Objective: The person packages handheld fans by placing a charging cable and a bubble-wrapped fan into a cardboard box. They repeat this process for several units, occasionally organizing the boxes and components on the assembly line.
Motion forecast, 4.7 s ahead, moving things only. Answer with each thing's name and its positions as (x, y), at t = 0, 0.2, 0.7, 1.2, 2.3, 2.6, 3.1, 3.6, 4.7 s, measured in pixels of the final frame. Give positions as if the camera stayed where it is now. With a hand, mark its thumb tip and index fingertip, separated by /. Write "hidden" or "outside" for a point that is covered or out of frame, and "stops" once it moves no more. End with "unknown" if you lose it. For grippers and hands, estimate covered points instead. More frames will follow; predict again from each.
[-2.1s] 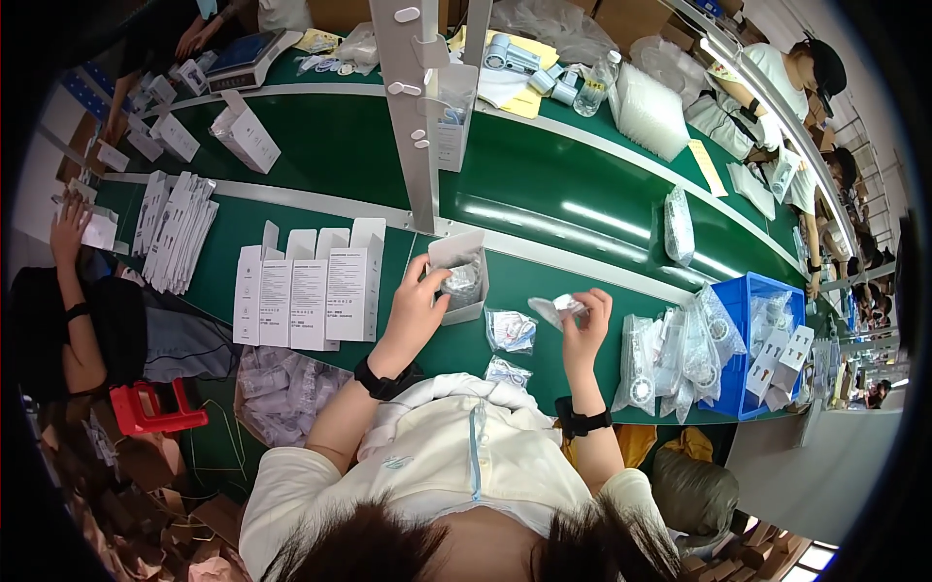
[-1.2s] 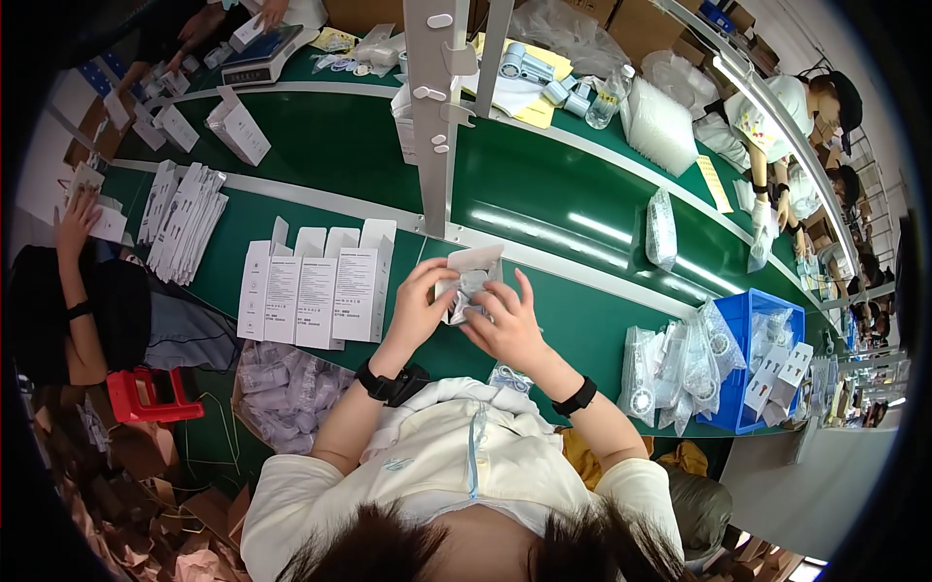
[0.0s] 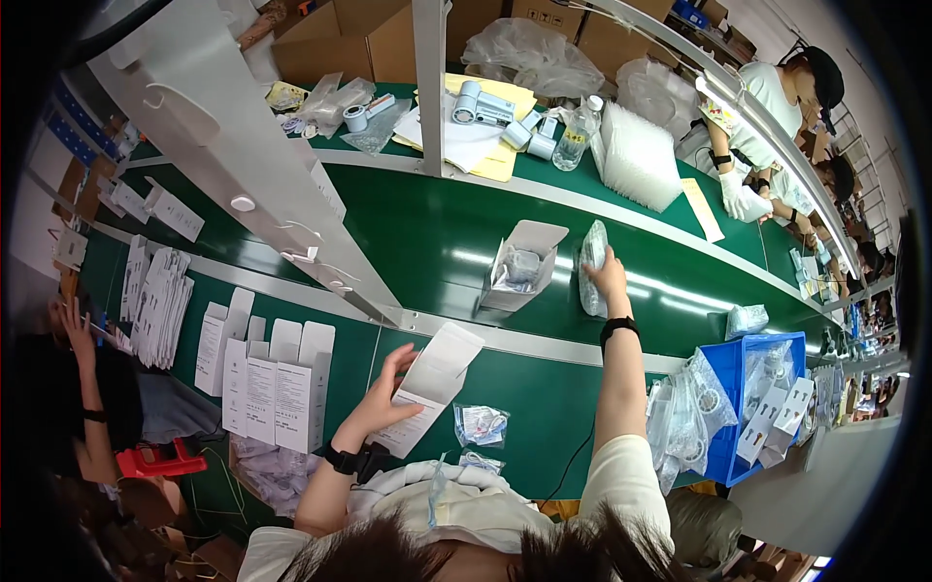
white cardboard box: (427, 391) (453, 358) (442, 360) (436, 362) (429, 389) (432, 378) (429, 386) (425, 385) (503, 278)
white cardboard box: (297, 399) (297, 399) (297, 399) (297, 399) (297, 399) (297, 399) (297, 399) (324, 400) (376, 412)
bagged charging cable: (481, 425) (481, 425) (481, 425) (481, 425) (458, 418) (408, 402) (416, 410) (426, 399) hidden
bagged charging cable: (481, 463) (481, 463) (481, 463) (481, 463) (481, 463) (481, 463) (481, 463) (481, 463) (501, 329)
bubble-wrapped fan: (593, 271) (591, 283) (491, 372) (455, 391) (419, 398) (425, 387) (427, 384) (425, 382) hidden
left hand: (427, 410)/(412, 352) (444, 398)/(440, 347) (462, 391)/(425, 370) (453, 399)/(410, 374) (411, 388)/(402, 382) (407, 381)/(397, 377) (410, 387)/(401, 385) (344, 394)/(314, 358) (379, 412)/(355, 366)
right hand: (588, 266)/(612, 244) (591, 269)/(615, 237) (507, 345)/(551, 326) (461, 378)/(509, 342) (480, 431)/(474, 431) (426, 440)/(415, 424) (439, 430)/(438, 413) (481, 447)/(484, 423) (489, 301)/(526, 258)

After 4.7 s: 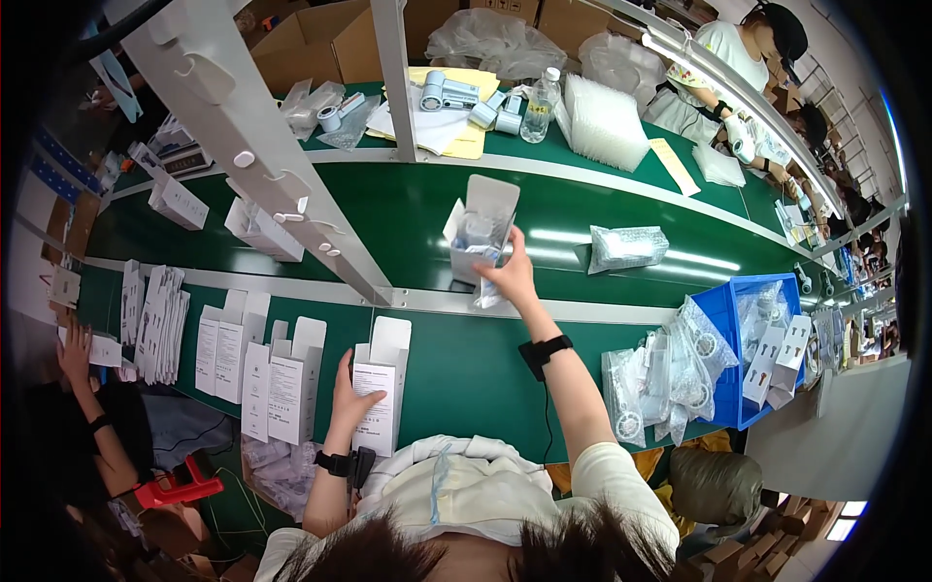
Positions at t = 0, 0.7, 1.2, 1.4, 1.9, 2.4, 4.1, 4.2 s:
white cardboard box: (481, 237) (326, 294) stops
white cardboard box: (379, 393) (417, 357) (453, 316) (448, 319) (435, 352) (424, 361) (414, 335) (414, 332)
bagged charging cable: (488, 292) (541, 366) (541, 366) (541, 366) (541, 366) (536, 365) (409, 332) (408, 328)
bubble-wrapped fan: (628, 249) (602, 243) (561, 254) (519, 307) (446, 388) (390, 413) hidden hidden
left hand: (381, 394)/(353, 352) (414, 386)/(386, 327) (457, 362)/(438, 314) (466, 355)/(436, 314) (470, 364)/(438, 334) (438, 376)/(415, 345) (369, 308)/(367, 309) (369, 307)/(366, 309)
right hand: (474, 270)/(504, 226) (613, 276)/(621, 241) (591, 288)/(600, 260) (575, 327)/(579, 306) (451, 339)/(466, 318) (536, 377)/(533, 349) (388, 360)/(388, 349) (384, 361)/(384, 349)

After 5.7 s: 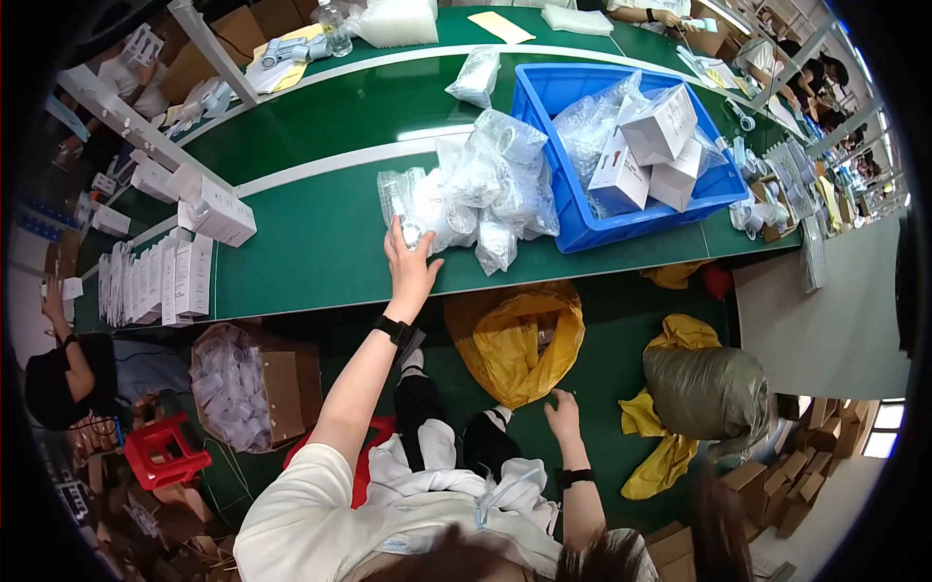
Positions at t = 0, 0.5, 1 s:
bubble-wrapped fan: (403, 208) (353, 192) (338, 183)
bubble-wrapped fan: (441, 211) (428, 193) (448, 195)
left hand: (431, 264)/(426, 235) (355, 240)/(357, 222) (337, 232)/(334, 217)
right hand: (547, 406)/(552, 392) (425, 243)/(420, 213) (438, 205)/(439, 200)

